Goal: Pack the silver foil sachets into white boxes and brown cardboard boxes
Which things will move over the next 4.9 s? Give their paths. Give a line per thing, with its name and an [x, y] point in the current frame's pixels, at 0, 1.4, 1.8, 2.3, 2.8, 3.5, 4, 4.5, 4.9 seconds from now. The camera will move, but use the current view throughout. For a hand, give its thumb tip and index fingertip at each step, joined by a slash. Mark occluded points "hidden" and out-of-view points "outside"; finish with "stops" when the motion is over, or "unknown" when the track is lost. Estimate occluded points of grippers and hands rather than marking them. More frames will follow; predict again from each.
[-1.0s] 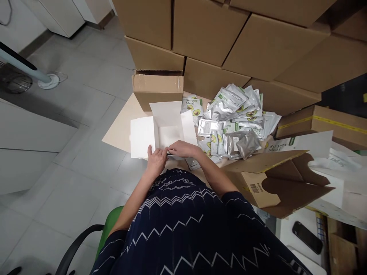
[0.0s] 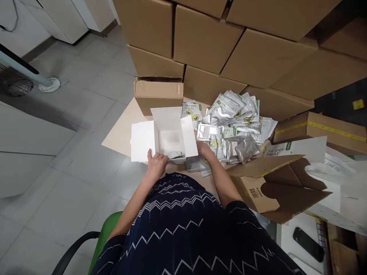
silver foil sachet: [195, 163] [169, 143] [166, 149] [174, 152] stops
silver foil sachet: hidden hidden hidden [202, 165] [205, 158] [198, 144] [204, 136] [215, 123] [166, 139]
right hand: [196, 149]/[194, 146] [177, 142]/[173, 141] [173, 150]/[169, 148] [184, 134]/[180, 135] [196, 168]/[204, 159] [195, 146]/[193, 134] unknown

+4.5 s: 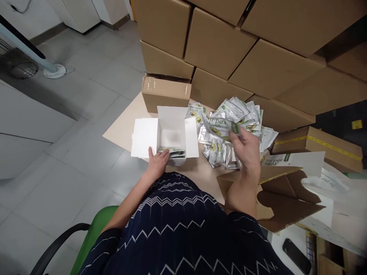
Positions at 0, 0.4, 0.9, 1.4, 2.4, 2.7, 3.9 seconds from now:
silver foil sachet: [220, 126] [169, 138] [167, 143] [168, 145] [174, 146] [174, 146] hidden
silver foil sachet: [209, 135] [209, 135] [209, 135] [209, 135] [206, 136] [205, 136] [167, 139]
left hand: [164, 160]/[171, 155] [165, 159]/[171, 153] [165, 160]/[170, 150] [168, 153]/[169, 144] [164, 147]/[169, 147] stops
right hand: [229, 133]/[225, 128] [177, 137]/[174, 138] [167, 143]/[168, 143] [170, 145]/[169, 144] unknown

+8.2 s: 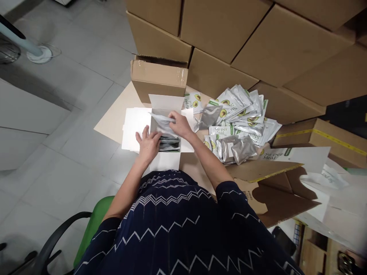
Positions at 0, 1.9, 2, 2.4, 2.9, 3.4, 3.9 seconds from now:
silver foil sachet: [163, 123] [168, 132] [168, 132] [168, 132] [168, 132] hidden hidden
silver foil sachet: [210, 115] [210, 115] [205, 116] [218, 126] [215, 122] [164, 114] [161, 122]
left hand: [159, 140]/[163, 134] [159, 139]/[159, 128] stops

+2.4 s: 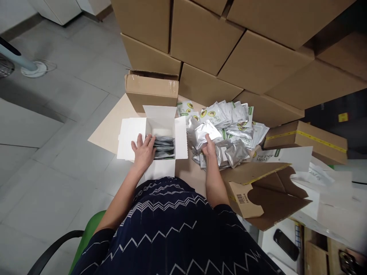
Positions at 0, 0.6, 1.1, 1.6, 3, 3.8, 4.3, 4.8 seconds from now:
silver foil sachet: [206, 134] [203, 130] [156, 125] [155, 132] [165, 136] hidden hidden hidden
silver foil sachet: hidden hidden hidden hidden [192, 130] [158, 125] [158, 131] [163, 134]
left hand: [154, 148]/[154, 137] [154, 148]/[154, 137] [154, 148]/[155, 137] [154, 149]/[154, 135] [156, 148]/[158, 136] [156, 148]/[158, 135] [157, 148]/[156, 131] [160, 147]/[156, 129]
right hand: [206, 135]/[204, 135] [209, 132]/[209, 132] [168, 127]/[162, 128] [157, 133]/[158, 133] [196, 134]/[194, 131] [168, 121]/[160, 120] [161, 132]/[160, 131] [159, 133]/[158, 135]

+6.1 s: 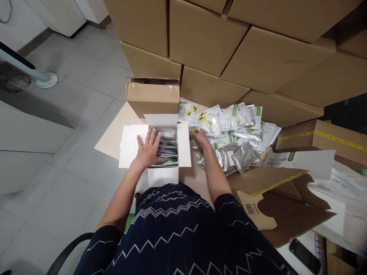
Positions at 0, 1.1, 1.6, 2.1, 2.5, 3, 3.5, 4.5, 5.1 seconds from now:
silver foil sachet: [194, 132] [157, 132] [165, 138] [168, 138] [168, 138] [168, 138] hidden hidden hidden
silver foil sachet: [188, 111] [188, 111] [188, 111] [188, 111] [188, 109] [193, 114] [201, 140] [191, 159] [211, 134]
left hand: [163, 158]/[160, 133] [166, 150]/[160, 137] stops
right hand: [190, 133]/[191, 130] [170, 131]/[165, 132] [165, 134]/[164, 136] [168, 131]/[168, 135] [185, 115]/[193, 109] [191, 120]/[200, 115] [202, 141]/[205, 137] [190, 153]/[190, 143] [219, 147]/[221, 141]

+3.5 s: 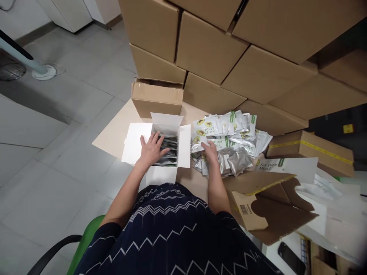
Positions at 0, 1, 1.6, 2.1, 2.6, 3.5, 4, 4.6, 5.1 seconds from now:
silver foil sachet: [200, 143] [189, 161] [212, 136] [161, 131] [165, 133] [170, 136] [170, 136] [170, 136] hidden
silver foil sachet: hidden hidden hidden hidden hidden [194, 141] [196, 151] [201, 129] [163, 129]
right hand: [201, 143]/[203, 140] [188, 155]/[189, 145] [219, 148]/[221, 142] [167, 131]/[164, 128] [167, 132]/[166, 134] [192, 144]/[198, 139] [197, 147]/[195, 144] [214, 137]/[209, 133] [173, 130]/[170, 130]

